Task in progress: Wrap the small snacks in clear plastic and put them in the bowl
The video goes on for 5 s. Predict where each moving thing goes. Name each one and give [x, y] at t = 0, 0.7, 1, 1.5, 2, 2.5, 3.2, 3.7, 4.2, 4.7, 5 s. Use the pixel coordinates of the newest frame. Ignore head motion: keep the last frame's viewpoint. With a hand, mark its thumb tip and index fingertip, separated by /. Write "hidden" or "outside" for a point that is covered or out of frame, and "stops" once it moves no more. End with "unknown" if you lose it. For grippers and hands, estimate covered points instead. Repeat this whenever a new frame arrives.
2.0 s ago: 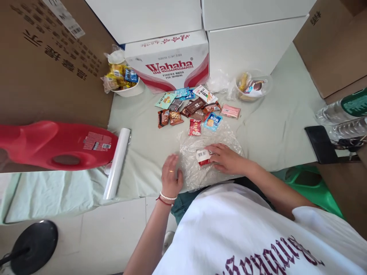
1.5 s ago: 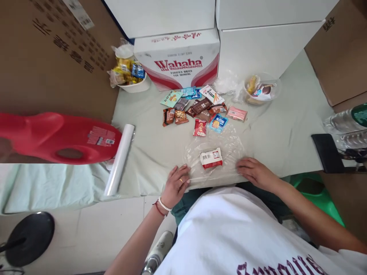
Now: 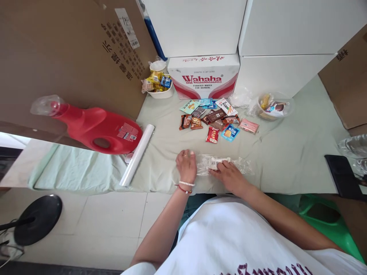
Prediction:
white and red snack packet: [218, 163] [219, 163] [219, 160] [219, 162] [209, 160] [229, 145] hidden hidden [280, 100] stops
clear plastic wrap sheet: [219, 164] [224, 166] [229, 164] [225, 163] [208, 161] [228, 144] hidden hidden hidden hidden hidden
clear plastic wrap sheet: hidden hidden hidden hidden hidden hidden hidden [242, 100] [242, 124] [232, 162] [236, 162]
left hand: [193, 153]/[192, 150] [200, 168]/[196, 164] [218, 169]/[218, 165] [222, 178]/[228, 165] [206, 187]/[210, 173] [198, 175]/[201, 170] [201, 177]/[204, 172] [201, 178]/[205, 172] [201, 173]/[203, 171] [222, 162]/[218, 164] [232, 175]/[225, 163]
right hand: [219, 174]/[209, 171] [224, 179]/[212, 169] [224, 180]/[212, 173] [238, 166]/[235, 163] [203, 167]/[206, 161] [236, 146]/[230, 141] [282, 94]/[285, 92] [252, 97]/[251, 96] [244, 125]/[242, 126] [238, 156]/[237, 156] [242, 153]/[240, 158]

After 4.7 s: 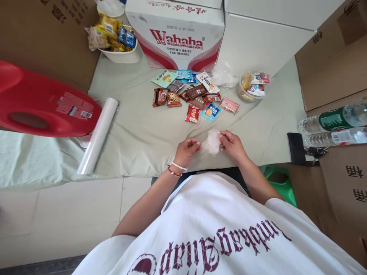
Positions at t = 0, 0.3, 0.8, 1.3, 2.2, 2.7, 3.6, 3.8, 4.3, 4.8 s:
clear plastic wrap sheet: [212, 142] [217, 141] [208, 140] [199, 135] [200, 147] [196, 142] [202, 146] [197, 150] [194, 147] [199, 144]
left hand: [202, 142]/[199, 144] [211, 154]/[205, 143] [190, 137]/[184, 139] [178, 135]/[172, 138] [176, 160]/[178, 159] [187, 143]/[186, 135] [180, 137]/[181, 126] [179, 141]/[181, 126] [173, 140]/[181, 126] [168, 141]/[174, 135]
right hand: [218, 135]/[217, 136] [222, 133]/[220, 138] [227, 136]/[223, 137] [208, 144]/[207, 135] [190, 159]/[184, 153] [193, 161]/[187, 155] [216, 173]/[207, 175] [219, 160]/[210, 160] [193, 163]/[185, 157] [178, 172]/[172, 165]

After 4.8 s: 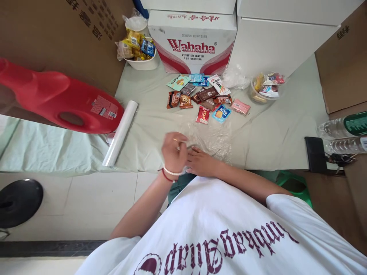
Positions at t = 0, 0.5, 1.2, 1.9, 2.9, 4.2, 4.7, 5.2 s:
clear plastic wrap sheet: [208, 144] [202, 146] [201, 148] [201, 148] [201, 148] [202, 147] [201, 140] [202, 139]
red snack packet: [203, 115] [203, 115] [202, 116] [189, 105] [200, 144] stops
left hand: [179, 139]/[185, 134] [189, 145]/[187, 132] [187, 145]/[184, 132] [187, 145]/[184, 131] [187, 145]/[184, 131] [173, 163]/[185, 152] [178, 150]/[180, 155] [178, 146]/[177, 138]
right hand: [187, 170]/[181, 163] [218, 152]/[213, 145] [205, 115]/[200, 111] [196, 111]/[191, 101] [205, 147]/[199, 139] [226, 172]/[220, 163] [224, 141]/[224, 146] [205, 128]/[196, 122]

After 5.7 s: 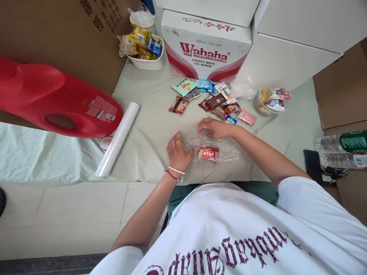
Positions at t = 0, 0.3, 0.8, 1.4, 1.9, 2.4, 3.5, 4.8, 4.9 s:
clear plastic wrap sheet: [209, 150] [210, 149] [211, 149] [209, 151] [213, 151] [196, 146] [261, 94] [278, 93] [280, 93]
red snack packet: [208, 154] [208, 154] [208, 154] [204, 151] [208, 150] hidden [264, 93] [278, 93] [279, 93]
clear plastic wrap sheet: hidden hidden hidden hidden hidden hidden hidden [251, 75] [255, 84]
left hand: [192, 147]/[180, 132] [194, 146]/[182, 131] [191, 144]/[189, 140] [191, 144]/[190, 144] [210, 163]/[212, 148] [204, 172]/[207, 166] [189, 164]/[192, 161] [187, 162]/[189, 160] [189, 158]/[188, 155]
right hand: [206, 135]/[198, 133] [198, 134]/[197, 134] [205, 133]/[201, 132] [210, 160]/[198, 157] [226, 153]/[227, 147] [195, 148]/[195, 149] [266, 87]/[266, 87] [268, 74]/[268, 79] [265, 89]/[268, 94]

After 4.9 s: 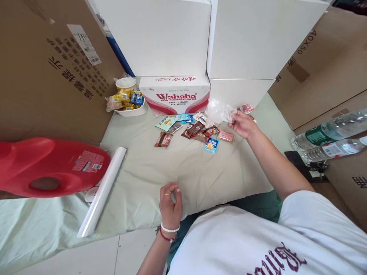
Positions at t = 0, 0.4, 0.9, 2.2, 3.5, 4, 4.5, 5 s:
clear plastic wrap sheet: [220, 112] [226, 165] [210, 169] [190, 166] [197, 168] [198, 170] [201, 170] [192, 167]
left hand: [179, 190]/[179, 187] [209, 159]/[203, 151] [209, 167]/[203, 169] [191, 177]/[181, 175] [182, 170]/[181, 174] [184, 170]/[183, 165] [185, 191]/[186, 174] [188, 193]/[186, 173]
right hand: [229, 114]/[233, 116] [234, 169]/[230, 164] [245, 149]/[246, 148] [208, 177]/[206, 180] [218, 159]/[220, 162] [212, 157]/[214, 160] [220, 155]/[218, 150] [231, 176]/[227, 178]

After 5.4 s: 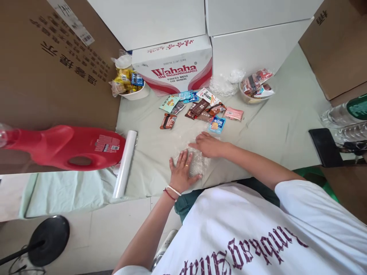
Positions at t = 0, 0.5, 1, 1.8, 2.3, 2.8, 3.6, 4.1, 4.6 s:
clear plastic wrap sheet: [196, 153] [206, 153] [200, 149] [204, 152] [204, 152] [205, 154] [207, 158] [199, 160] [199, 160]
white tub of yellow snacks: [130, 86] [130, 86] [130, 86] [128, 83] [139, 116] [144, 124] stops
orange and dark brown snack packet: [168, 121] [168, 121] [168, 121] [168, 121] [168, 121] [168, 121] [168, 121] [168, 123] [176, 128]
left hand: [199, 173]/[191, 153] [192, 173]/[185, 154] [170, 170]/[161, 158] [145, 101]/[138, 89] [155, 134]/[146, 123] [195, 153]/[198, 146] [199, 163]/[189, 147] stops
right hand: [202, 154]/[191, 147] [246, 169]/[241, 173] [189, 182]/[179, 178] stops

